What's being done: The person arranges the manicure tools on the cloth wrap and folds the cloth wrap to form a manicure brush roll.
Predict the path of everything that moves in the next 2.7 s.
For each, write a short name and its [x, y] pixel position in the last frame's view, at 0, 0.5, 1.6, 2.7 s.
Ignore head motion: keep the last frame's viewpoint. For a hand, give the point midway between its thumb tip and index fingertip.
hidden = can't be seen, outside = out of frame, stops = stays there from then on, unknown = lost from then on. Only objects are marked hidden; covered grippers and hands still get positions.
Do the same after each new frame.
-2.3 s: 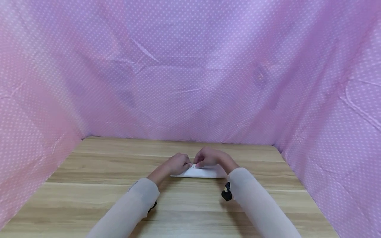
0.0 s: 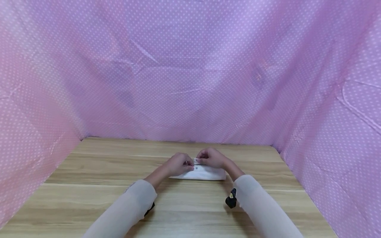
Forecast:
right hand: [196, 162] [196, 162] [194, 168] [194, 170]

